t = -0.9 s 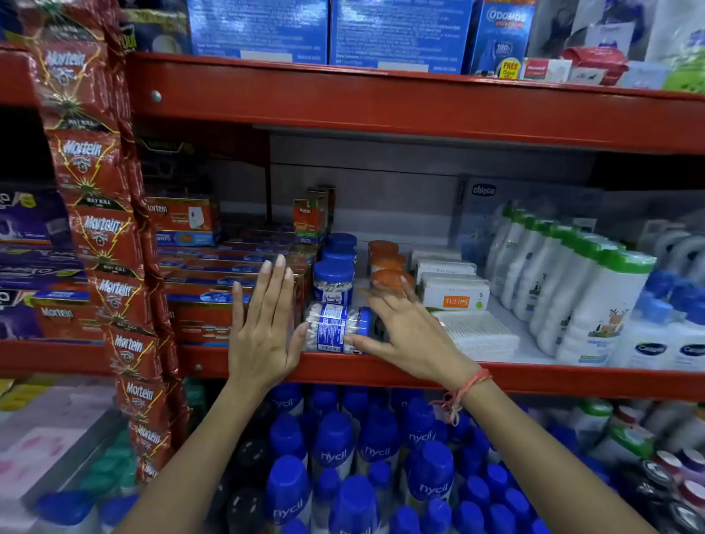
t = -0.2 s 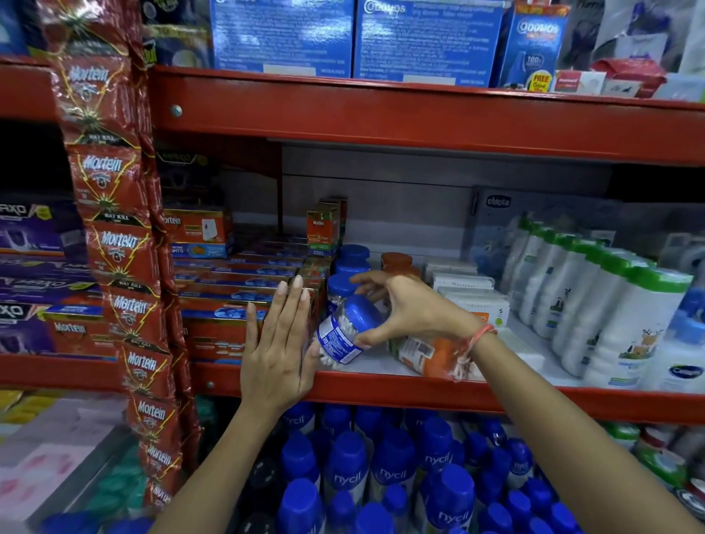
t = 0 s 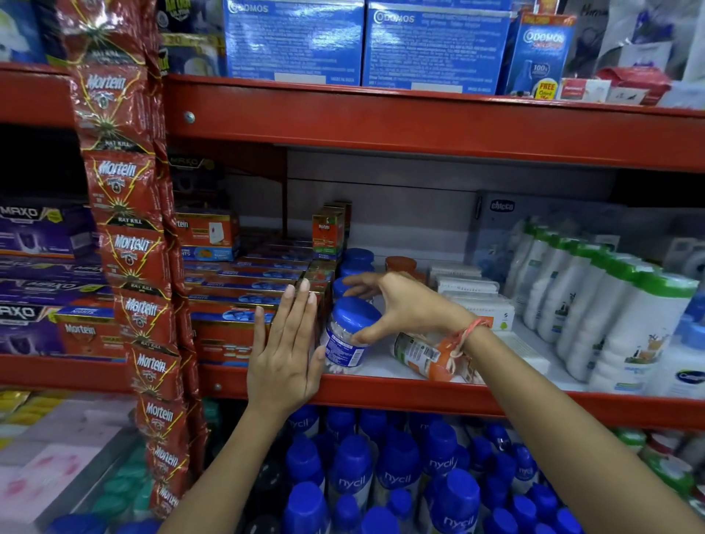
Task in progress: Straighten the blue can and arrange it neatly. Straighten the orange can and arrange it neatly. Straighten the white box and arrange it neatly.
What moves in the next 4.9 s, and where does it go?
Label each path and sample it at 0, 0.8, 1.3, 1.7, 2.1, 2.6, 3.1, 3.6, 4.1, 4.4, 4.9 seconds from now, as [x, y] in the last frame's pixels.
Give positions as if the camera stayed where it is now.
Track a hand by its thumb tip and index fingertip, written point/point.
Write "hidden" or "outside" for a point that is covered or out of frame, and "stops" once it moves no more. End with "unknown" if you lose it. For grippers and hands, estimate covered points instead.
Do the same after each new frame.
orange-lidded cotton bud can: [424, 355] [424, 355] [425, 350] [424, 336] [412, 341] stops
white Tulips cotton bud box: [518, 357] [518, 357] [518, 357] [518, 357] [518, 357] [518, 357] [491, 351] [491, 346] [487, 351] stops
left hand: [321, 335]/[307, 290] [308, 330]/[295, 287] [314, 334]/[303, 290] stops
right hand: [352, 338]/[344, 278] [402, 347]/[414, 296] [429, 375]/[439, 321] [436, 360]/[417, 305] [432, 348]/[395, 309] [458, 322]/[490, 324] [452, 334]/[509, 335] [452, 344]/[522, 330] [369, 309]/[353, 276] [368, 339]/[333, 306] [330, 332]/[362, 302]

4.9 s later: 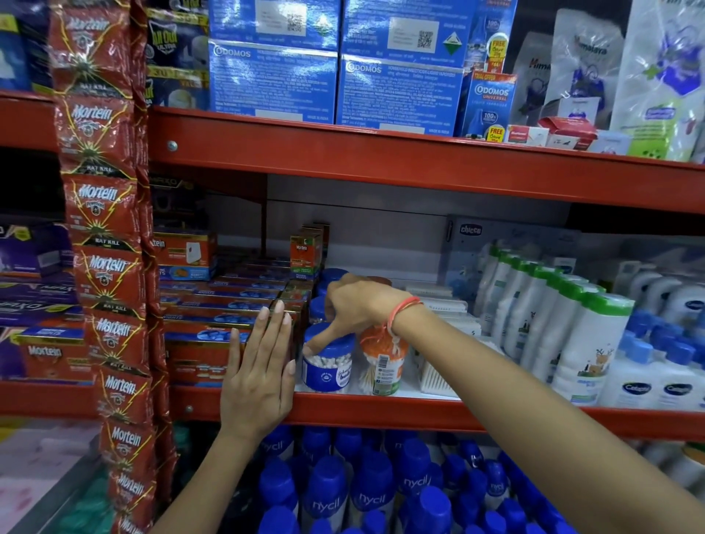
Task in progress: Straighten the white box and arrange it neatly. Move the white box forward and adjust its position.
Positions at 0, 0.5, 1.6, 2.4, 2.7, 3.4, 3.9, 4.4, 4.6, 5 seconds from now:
orange-lidded cotton bud can: [382, 361] [382, 361] [382, 361] [387, 361] [388, 362] [397, 368] stops
white Tulips cotton bud box: [447, 370] [447, 370] [447, 370] [447, 370] [447, 370] [447, 370] [447, 370] [481, 357] [494, 353] [477, 356]
left hand: [289, 354]/[281, 311] [289, 354]/[281, 313] [288, 353]/[280, 312] [289, 353]/[281, 312] [289, 352]/[282, 311] [293, 355]/[281, 312] [434, 303]/[411, 326] [463, 307]/[441, 327] [469, 324]/[455, 355] [453, 386]/[445, 349]
right hand: [305, 350]/[337, 321] [330, 362]/[303, 318] [334, 351]/[325, 304] [381, 360]/[386, 320] [409, 353]/[401, 336] [417, 309]/[424, 312] [484, 333]/[494, 363] [495, 332]/[504, 362] [508, 335]/[511, 350] [500, 388]/[515, 342]

